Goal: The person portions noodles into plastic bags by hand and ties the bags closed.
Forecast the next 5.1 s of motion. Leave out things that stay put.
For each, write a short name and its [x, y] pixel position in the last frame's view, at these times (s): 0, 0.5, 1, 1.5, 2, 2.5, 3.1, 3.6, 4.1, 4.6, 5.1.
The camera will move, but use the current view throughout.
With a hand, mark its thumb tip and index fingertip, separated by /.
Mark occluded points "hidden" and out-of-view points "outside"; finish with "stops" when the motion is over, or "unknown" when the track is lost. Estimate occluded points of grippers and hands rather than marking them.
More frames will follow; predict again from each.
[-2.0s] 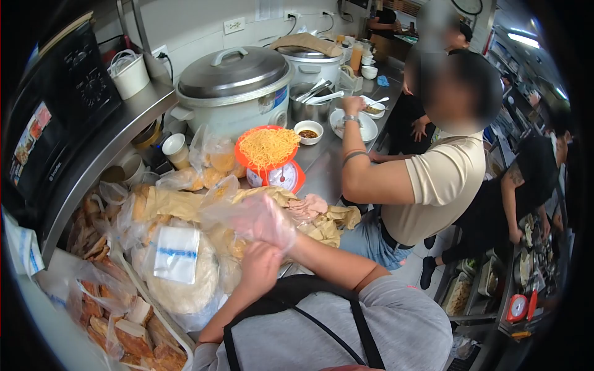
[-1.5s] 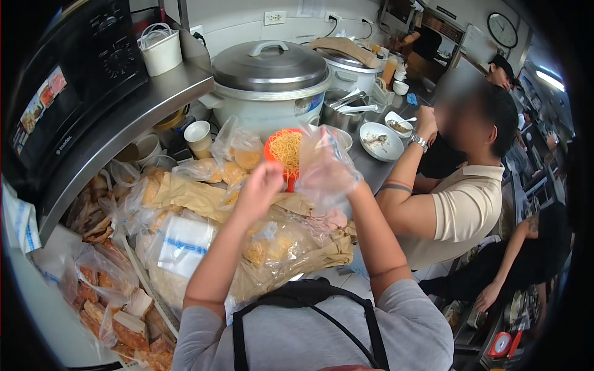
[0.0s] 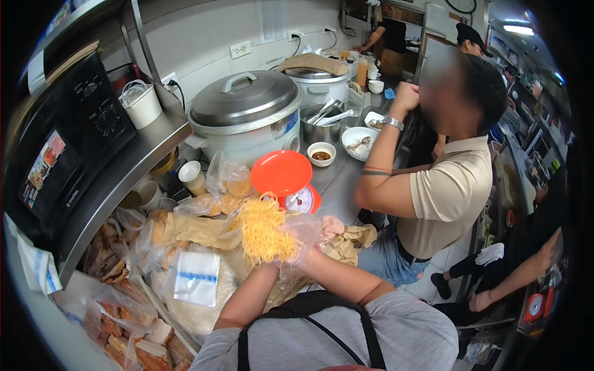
clear plastic portion bag: [288, 237] [277, 265] [282, 261] [277, 255] [282, 254] [285, 249] [279, 257] [274, 262] [276, 248] [274, 258] [271, 255]
portion of yellow noodles: [265, 232] [269, 274] [282, 256] [278, 258] [288, 258] [285, 251] [284, 261] [283, 262] [284, 253] [280, 260] [274, 261]
left hand: [298, 230]/[305, 231] [276, 252]/[281, 252] [261, 240]/[260, 243] [263, 231]/[261, 233] [273, 244]/[271, 243] [268, 241]/[267, 243] [264, 244]/[261, 247] [251, 244]/[248, 241] [256, 256]/[255, 253] [260, 243]/[259, 238] [247, 242]/[248, 240]
right hand: [271, 226]/[258, 227] [279, 256]/[269, 261] [288, 242]/[275, 245] [284, 251]/[285, 248] [291, 223]/[293, 220] [299, 253]/[299, 247] [278, 248]/[281, 244] [289, 252]/[291, 241] [280, 230]/[277, 226] [276, 245]/[273, 240] [296, 226]/[292, 222]

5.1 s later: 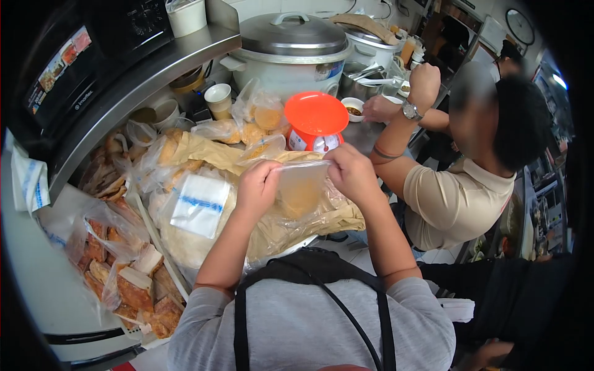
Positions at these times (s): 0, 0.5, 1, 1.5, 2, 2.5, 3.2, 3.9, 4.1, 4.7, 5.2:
clear plastic portion bag: [301, 188] [293, 203] [295, 200] [309, 238] [316, 249] [294, 228] [286, 215] [290, 190] [280, 206] [289, 215] [294, 221]
portion of yellow noodles: [299, 198] [295, 212] [301, 218] [306, 250] [314, 257] [289, 235] [283, 224] [289, 196] [278, 210] [287, 220] [294, 226]
left hand: [278, 168]/[278, 167] [285, 178]/[284, 167] [302, 198]/[307, 189] [320, 233]/[325, 233] [327, 243]/[331, 244] [309, 218]/[308, 217] [300, 202]/[299, 204] [287, 167]/[288, 170] [294, 186]/[294, 184] [302, 201]/[301, 199] [291, 202]/[286, 199]
right hand: [334, 163]/[331, 159] [288, 189]/[289, 179] [311, 160]/[309, 150] [305, 192]/[298, 197] [345, 160]/[339, 169] [342, 209]/[342, 206] [324, 175]/[327, 178] [297, 179]/[301, 180] [300, 181]/[300, 194] [298, 202]/[303, 197] [297, 209]/[293, 201]

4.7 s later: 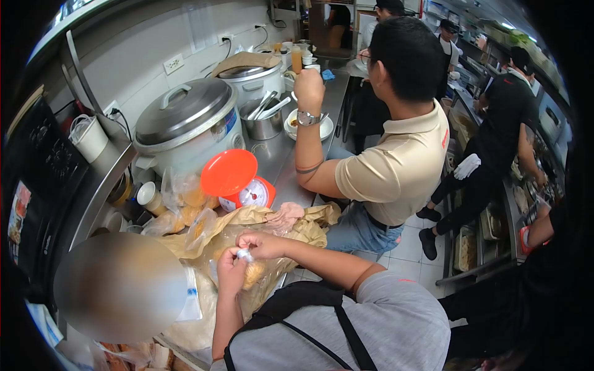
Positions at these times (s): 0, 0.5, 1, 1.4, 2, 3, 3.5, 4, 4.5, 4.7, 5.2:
clear plastic portion bag: [251, 269] [256, 273] [261, 267] [258, 259] [233, 269] stops
portion of yellow noodles: [252, 274] [258, 276] [264, 269] [252, 270] [233, 270] stops
clear bag of yellow noodles: [200, 228] [200, 228] [200, 228] [200, 228] [198, 232] [270, 289] [256, 281] [239, 271] [246, 270] [260, 282] [271, 281]
left hand: [246, 256]/[244, 255] [241, 260]/[235, 260] [247, 257]/[240, 262] [247, 250]/[237, 254] [192, 246]/[186, 245] [283, 296]/[288, 291] [266, 271]/[271, 268] [222, 265]/[219, 263] [255, 278]/[253, 259] [284, 292]/[287, 273] [286, 280]/[290, 283]
right hand: [244, 258]/[246, 252] [245, 264]/[238, 260] [239, 252]/[242, 251] [230, 251]/[235, 250] [206, 219]/[206, 207] [216, 275]/[213, 271] [253, 276]/[243, 271] [242, 264]/[239, 259] [234, 263]/[229, 259] [229, 269]/[227, 266] [257, 284]/[250, 280]

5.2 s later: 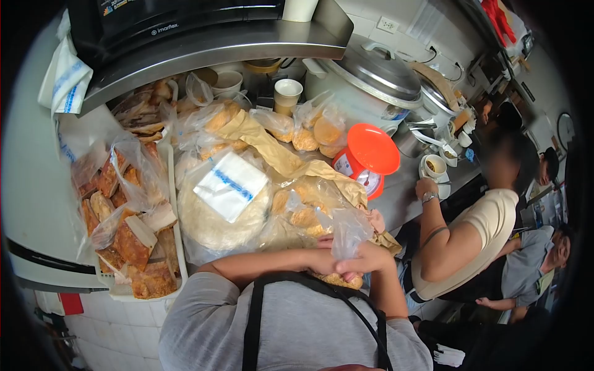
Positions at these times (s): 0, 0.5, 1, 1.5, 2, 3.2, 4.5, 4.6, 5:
clear bag of yellow noodles: [343, 264] [354, 258] [338, 252] [334, 268] [347, 272] [317, 218] [313, 234] [314, 242] [308, 256]
left hand: [351, 273]/[349, 277] [354, 269]/[366, 242] [354, 264]/[356, 260] [347, 275]/[350, 277] [358, 259]/[357, 261] [325, 194]/[325, 190] [326, 212]/[323, 210] [329, 219]/[326, 217] [322, 237]/[322, 234]
right hand: [338, 257]/[330, 247] [408, 236]/[387, 240] [339, 232]/[338, 226] [336, 259]/[330, 255] [392, 216]/[388, 220] [326, 208]/[325, 216] [328, 226]/[330, 221] [331, 225]/[334, 220] [323, 240]/[326, 235]

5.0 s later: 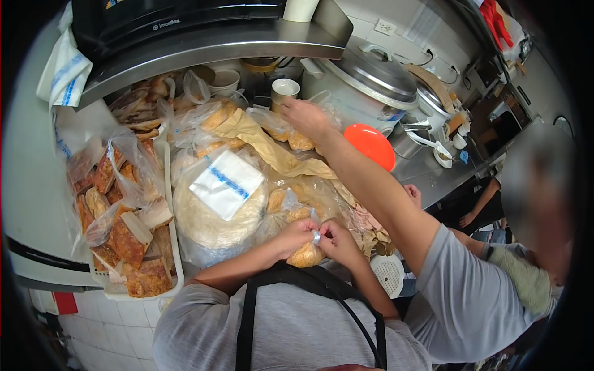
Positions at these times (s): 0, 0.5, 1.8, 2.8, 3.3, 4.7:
clear bag of yellow noodles: [305, 253] [306, 258] [311, 254] [312, 251] [303, 207] [305, 217]
thin black cable: hidden hidden [340, 116] [340, 116] [340, 116] [319, 124]
left hand: [319, 235]/[319, 232] [318, 239]/[315, 238] [323, 238]/[319, 235] [324, 235]/[321, 232] [304, 185]/[305, 181] [306, 138]/[306, 135]
right hand: [319, 238]/[323, 233] [320, 235]/[319, 236] [341, 214]/[337, 220] [349, 211]/[345, 219] [326, 196]/[320, 197] [324, 216]/[326, 214]

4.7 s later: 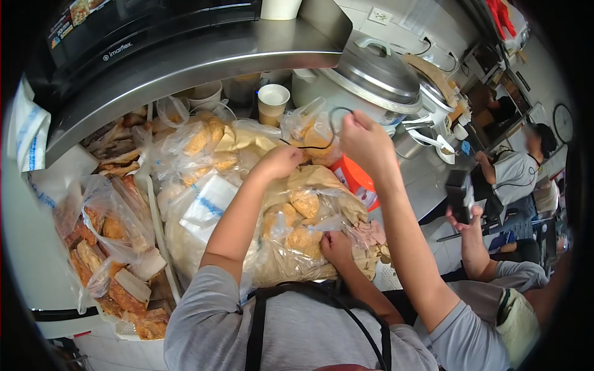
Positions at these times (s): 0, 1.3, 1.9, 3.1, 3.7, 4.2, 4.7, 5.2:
clear bag of yellow noodles: [304, 239] [306, 237] [307, 234] [310, 237] [311, 238] [311, 237] [308, 238] [322, 235]
thin black cable: [314, 147] [268, 128] [283, 131] [299, 165] [259, 129] [222, 101] [232, 109] hidden
left hand: [300, 158]/[300, 153] [258, 84]/[260, 92] [256, 81]/[256, 84] [280, 184]/[277, 180] [239, 107]/[245, 109] [211, 90]/[215, 93] [221, 95]/[225, 94] [258, 100]/[253, 99]
right hand: [325, 238]/[327, 234] [326, 237]/[324, 234] [325, 239]/[323, 237] [326, 239]/[326, 236] [328, 239]/[327, 237] [330, 239]/[329, 236] [327, 237]/[326, 233] [361, 236]/[356, 232]

